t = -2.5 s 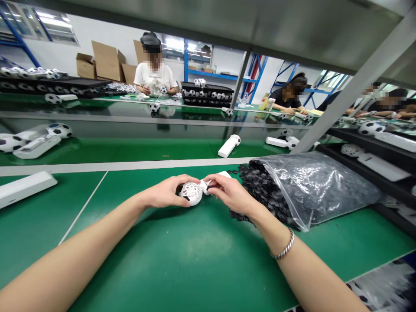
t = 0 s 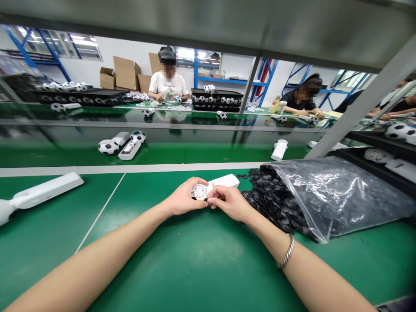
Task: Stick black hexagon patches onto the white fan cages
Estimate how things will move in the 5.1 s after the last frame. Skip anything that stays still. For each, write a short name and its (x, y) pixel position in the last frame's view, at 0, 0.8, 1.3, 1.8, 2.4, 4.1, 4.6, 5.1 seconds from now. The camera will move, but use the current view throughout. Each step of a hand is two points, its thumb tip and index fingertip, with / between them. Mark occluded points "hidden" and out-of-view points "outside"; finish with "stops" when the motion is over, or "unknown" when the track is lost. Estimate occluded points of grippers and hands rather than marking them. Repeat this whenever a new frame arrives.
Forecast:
white soccer-ball handheld fan: (208, 188) (194, 154) (259, 142) stops
white soccer-ball handheld fan: (34, 196) (34, 196) (19, 204) (101, 180) (186, 184) (207, 190) (204, 190) (202, 189)
left hand: (208, 204)/(208, 186) (199, 168)/(193, 151) (13, 203)/outside (99, 198)/(102, 173) (202, 190)/(198, 170) (214, 202)/(212, 183) unknown
right hand: (209, 201)/(209, 201) (233, 182)/(235, 178) (253, 188)/(248, 192) (247, 190)/(242, 192) (237, 188)/(233, 190) (213, 199)/(220, 189) (233, 196)/(231, 193) (231, 185)/(225, 184)

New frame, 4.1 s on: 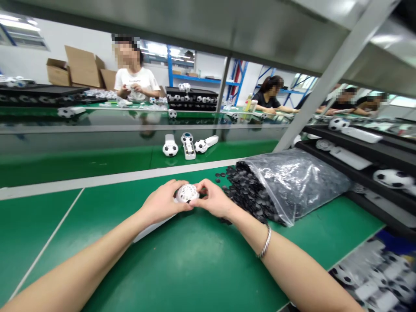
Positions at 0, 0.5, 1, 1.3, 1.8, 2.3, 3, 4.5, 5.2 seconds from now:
right hand: (189, 205)/(196, 193) (211, 198)/(209, 194) (207, 187)/(202, 186) (199, 192)/(198, 193) (191, 201)/(193, 198) (213, 181)/(215, 179) (199, 195)/(198, 196) (192, 203)/(189, 200) (191, 204)/(190, 204)

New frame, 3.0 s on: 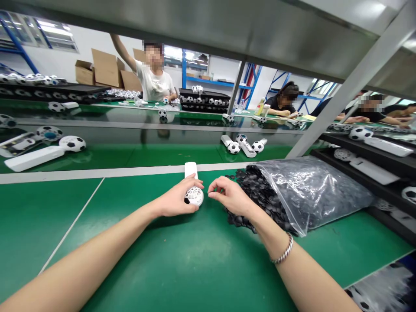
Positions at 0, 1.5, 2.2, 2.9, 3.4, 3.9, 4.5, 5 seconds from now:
left hand: (194, 207)/(203, 190) (200, 205)/(204, 190) (201, 208)/(204, 190) (199, 204)/(204, 188) (199, 212)/(205, 190) (194, 204)/(202, 186) (197, 204)/(201, 189) (191, 195)/(193, 181)
right hand: (211, 193)/(210, 194) (204, 200)/(201, 196) (203, 201)/(201, 200) (199, 198)/(204, 196) (226, 187)/(222, 188) (216, 187)/(214, 187) (199, 199)/(201, 198) (209, 189)/(211, 186)

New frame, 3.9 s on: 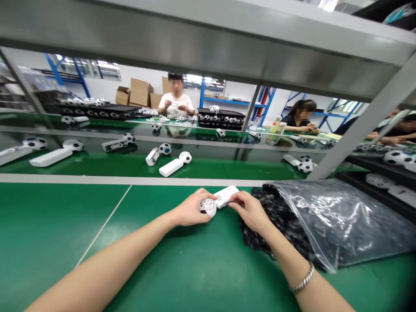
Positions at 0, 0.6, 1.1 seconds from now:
left hand: (210, 219)/(218, 201) (213, 219)/(217, 204) (207, 209)/(210, 195)
right hand: (232, 204)/(230, 204) (215, 214)/(217, 213) (225, 205)/(227, 202)

